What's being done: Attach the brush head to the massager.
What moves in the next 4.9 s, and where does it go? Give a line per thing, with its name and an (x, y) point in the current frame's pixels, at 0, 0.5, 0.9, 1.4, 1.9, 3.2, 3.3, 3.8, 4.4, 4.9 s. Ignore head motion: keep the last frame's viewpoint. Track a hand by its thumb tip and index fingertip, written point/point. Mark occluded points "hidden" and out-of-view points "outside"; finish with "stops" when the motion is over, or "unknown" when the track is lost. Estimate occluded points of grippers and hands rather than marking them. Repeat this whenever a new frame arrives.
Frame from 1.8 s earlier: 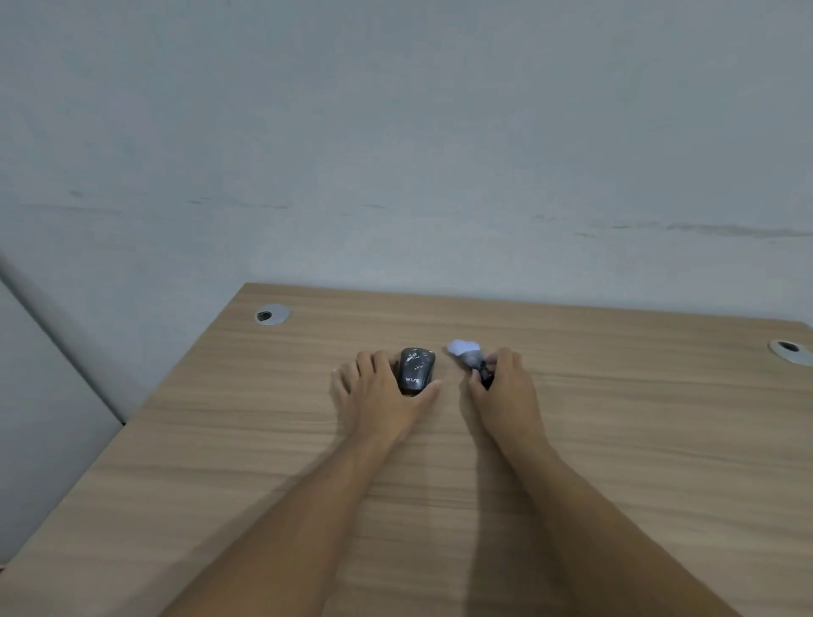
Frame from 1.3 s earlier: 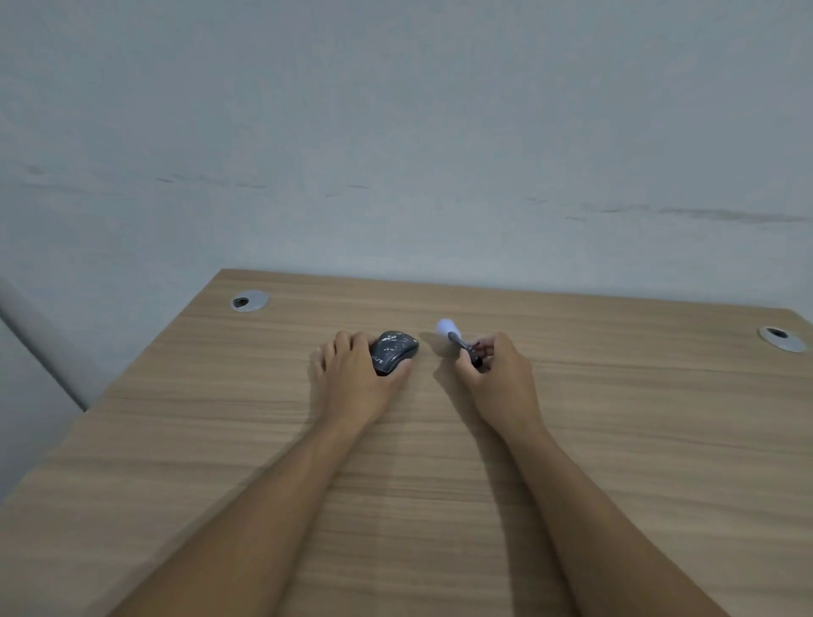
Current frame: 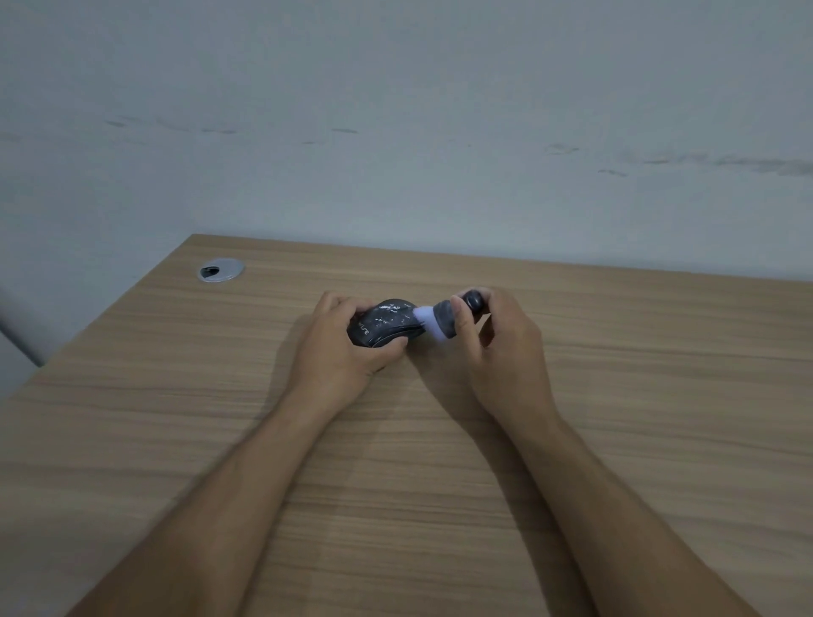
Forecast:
dark-handled brush with lavender bristles: (448, 315) (448, 317) (455, 301) (460, 304) (461, 317) (446, 313) (459, 306) (440, 310) (446, 302) (407, 317)
right hand: (460, 307)/(461, 308) (464, 304)/(465, 306) (469, 290)/(469, 293) (475, 291)/(473, 296) (475, 303)/(472, 309) (459, 302)/(458, 305) (473, 293)/(474, 298) (457, 300)/(456, 301) (467, 288)/(465, 298) (427, 306)/(429, 305)

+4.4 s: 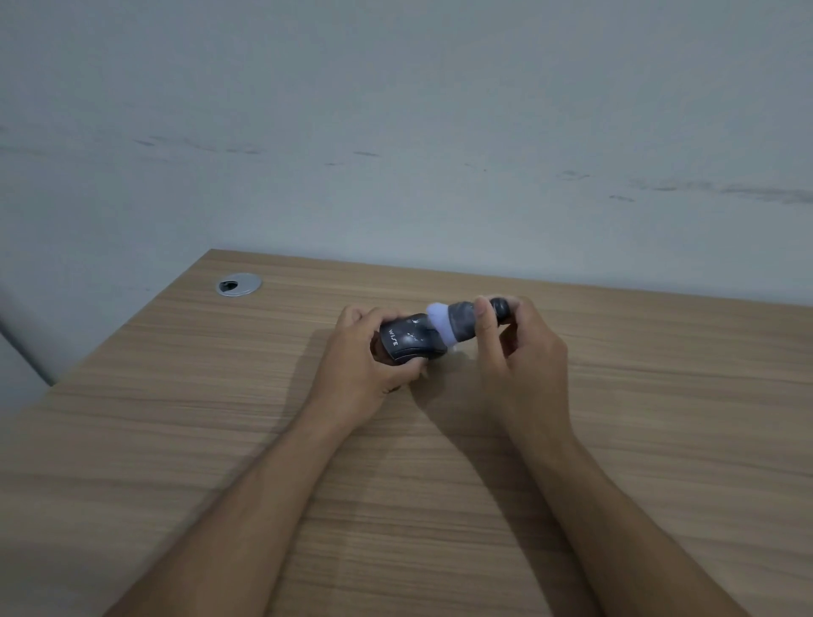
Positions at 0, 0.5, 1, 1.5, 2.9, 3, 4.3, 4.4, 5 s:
dark-handled brush with lavender bristles: (466, 319) (429, 333) (451, 319) (469, 316) (462, 325) (475, 325) (449, 315) (426, 327) (440, 318)
left hand: (420, 365)/(412, 322) (421, 365)/(405, 324) (423, 363)/(405, 324) (421, 360)/(418, 311) (429, 354)/(419, 306) (434, 354)/(419, 307) (431, 346)/(408, 328) (434, 345)/(411, 331) (426, 341)/(405, 336)
right hand: (487, 305)/(484, 315) (448, 323)/(449, 321) (463, 310)/(468, 311) (490, 306)/(486, 312) (485, 314)/(482, 318) (490, 314)/(488, 318) (475, 324)/(473, 308) (459, 335)/(454, 318) (462, 324)/(459, 308)

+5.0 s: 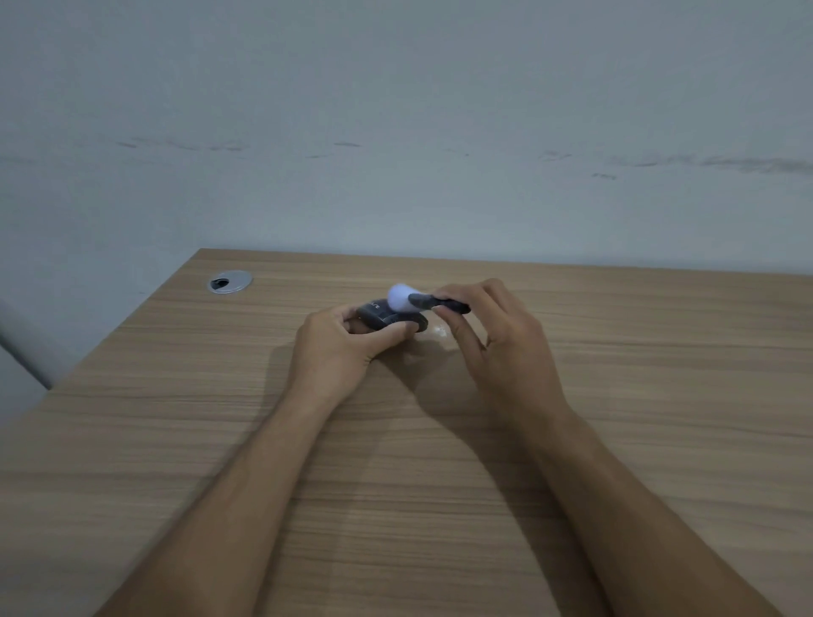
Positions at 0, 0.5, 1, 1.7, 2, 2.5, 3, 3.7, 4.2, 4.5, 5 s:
black computer mouse: (389, 317) (390, 315) (387, 318) (385, 307) (386, 308) (398, 330) (396, 322) (415, 311) (410, 330) (426, 329) (429, 327)
dark-handled brush with lavender bristles: (427, 302) (432, 301) (427, 307) (442, 302) (447, 304) (424, 314) (425, 319) (422, 331) (441, 319) (479, 306) (485, 310)
left hand: (415, 325)/(395, 322) (416, 325)/(394, 319) (418, 327)/(397, 317) (405, 312)/(390, 315) (401, 319)/(387, 309) (407, 350)/(411, 302) (402, 349)/(404, 301) (389, 345)/(412, 292) (407, 349)/(422, 292) (424, 349)/(432, 297) (434, 354)/(432, 295)
right hand: (448, 307)/(445, 292) (455, 305)/(452, 291) (452, 311)/(449, 296) (462, 308)/(465, 299) (464, 309)/(465, 301) (441, 310)/(442, 305) (444, 304)/(450, 305) (442, 314)/(448, 319) (458, 299)/(456, 308) (494, 289)/(493, 298) (498, 291)/(497, 303)

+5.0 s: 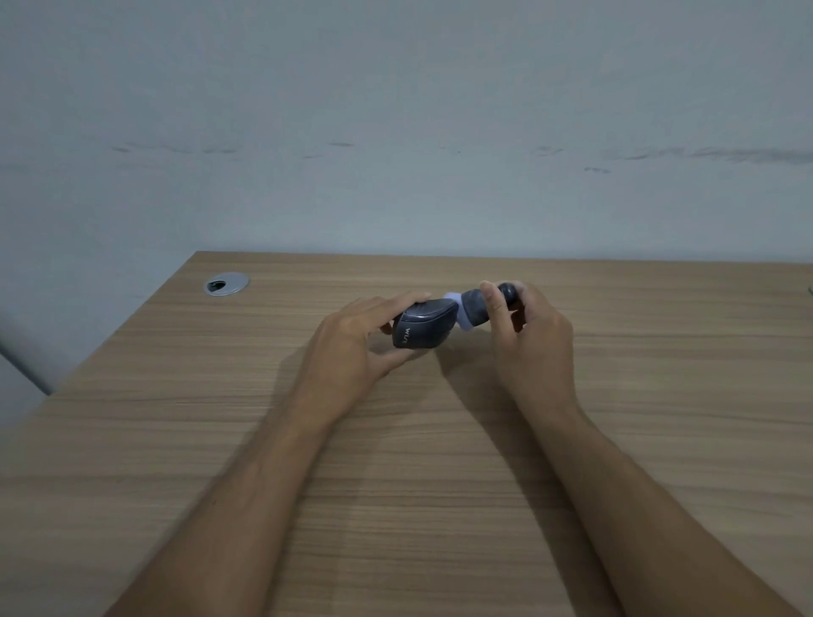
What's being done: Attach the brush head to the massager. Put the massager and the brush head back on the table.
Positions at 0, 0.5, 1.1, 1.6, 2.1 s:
black computer mouse: (424, 323) (417, 316) (401, 311) (401, 314) (384, 315)
dark-handled brush with lavender bristles: (479, 305) (468, 299) (454, 308) (443, 304) (476, 289)
left hand: (429, 350)/(426, 292) (425, 347)/(415, 293) (416, 335)/(403, 298) (413, 339)/(407, 294) (404, 333)/(374, 308)
right hand: (492, 286)/(491, 298) (485, 288)/(479, 293) (471, 294)/(468, 301) (461, 292)/(461, 296) (491, 292)/(488, 281)

